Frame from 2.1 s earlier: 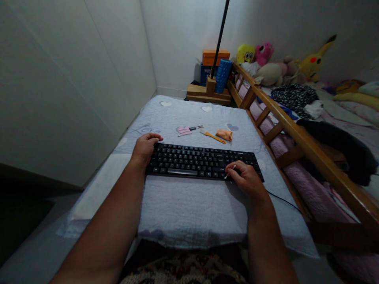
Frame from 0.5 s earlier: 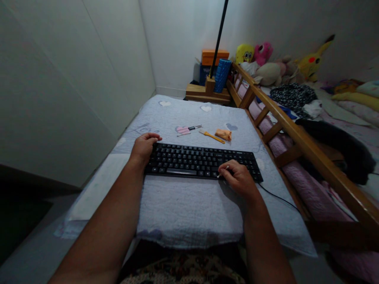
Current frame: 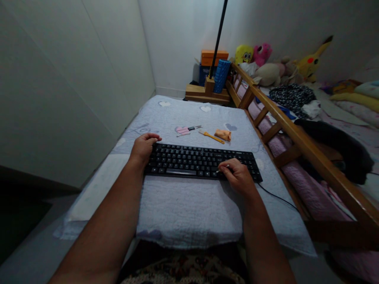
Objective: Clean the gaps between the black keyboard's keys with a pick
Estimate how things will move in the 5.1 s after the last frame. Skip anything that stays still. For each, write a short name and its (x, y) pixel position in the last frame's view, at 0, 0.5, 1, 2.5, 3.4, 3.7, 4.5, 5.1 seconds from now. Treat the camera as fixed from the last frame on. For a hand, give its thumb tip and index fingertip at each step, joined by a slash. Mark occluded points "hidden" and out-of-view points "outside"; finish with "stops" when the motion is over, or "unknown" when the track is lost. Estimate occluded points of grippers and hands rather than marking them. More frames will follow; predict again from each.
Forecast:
thin white-tipped cleaning pick: (223, 169) (225, 168) (226, 168) (230, 170) (225, 169) (223, 169) stops

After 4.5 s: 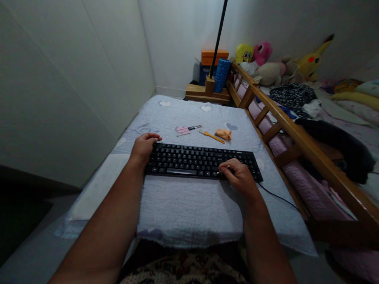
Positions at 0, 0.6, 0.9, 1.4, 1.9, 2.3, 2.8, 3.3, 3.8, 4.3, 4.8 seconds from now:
thin white-tipped cleaning pick: (223, 170) (223, 172) (223, 172) (223, 169) (229, 167) (226, 168) (223, 169) (228, 168) (230, 168) (231, 168) (229, 171)
right hand: (222, 168)/(218, 171) (222, 169)/(219, 172) (222, 169)/(219, 173) (223, 167)/(219, 169) (228, 165)/(224, 168) (224, 165)/(221, 168) (222, 166)/(219, 169) (228, 165)/(224, 168) (229, 165)/(225, 168) (230, 166)/(226, 169) (229, 168)/(226, 172)

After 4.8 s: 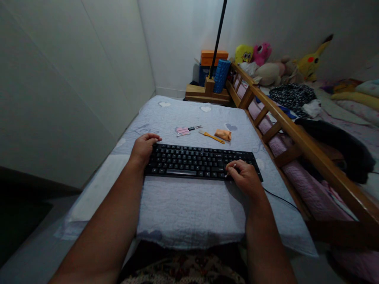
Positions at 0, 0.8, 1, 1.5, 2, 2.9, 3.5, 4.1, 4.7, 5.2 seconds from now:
thin white-tipped cleaning pick: (230, 171) (225, 172) (223, 172) (224, 169) (223, 168) stops
right hand: (230, 168)/(226, 172) (223, 169)/(220, 173) (222, 169)/(219, 173) (223, 167)/(218, 170) (222, 166)/(218, 169) (221, 166)/(216, 169) stops

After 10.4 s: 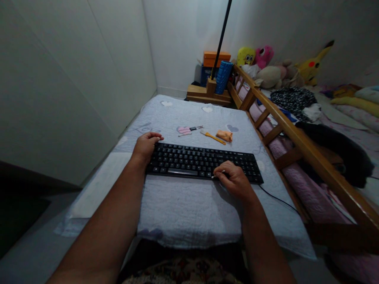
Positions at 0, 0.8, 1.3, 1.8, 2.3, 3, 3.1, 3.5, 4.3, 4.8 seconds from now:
thin white-tipped cleaning pick: (218, 174) (220, 175) (219, 174) (223, 174) (219, 174) (221, 173) (220, 174) (223, 174) (225, 169) (224, 173)
right hand: (218, 173)/(214, 176) (220, 172)/(217, 176) (219, 172)/(215, 175) (223, 171)/(220, 174) (219, 172)/(215, 175) (220, 172)/(217, 175) (219, 172)/(216, 175) (222, 172)/(219, 174) (225, 168)/(220, 170) (223, 171)/(220, 174)

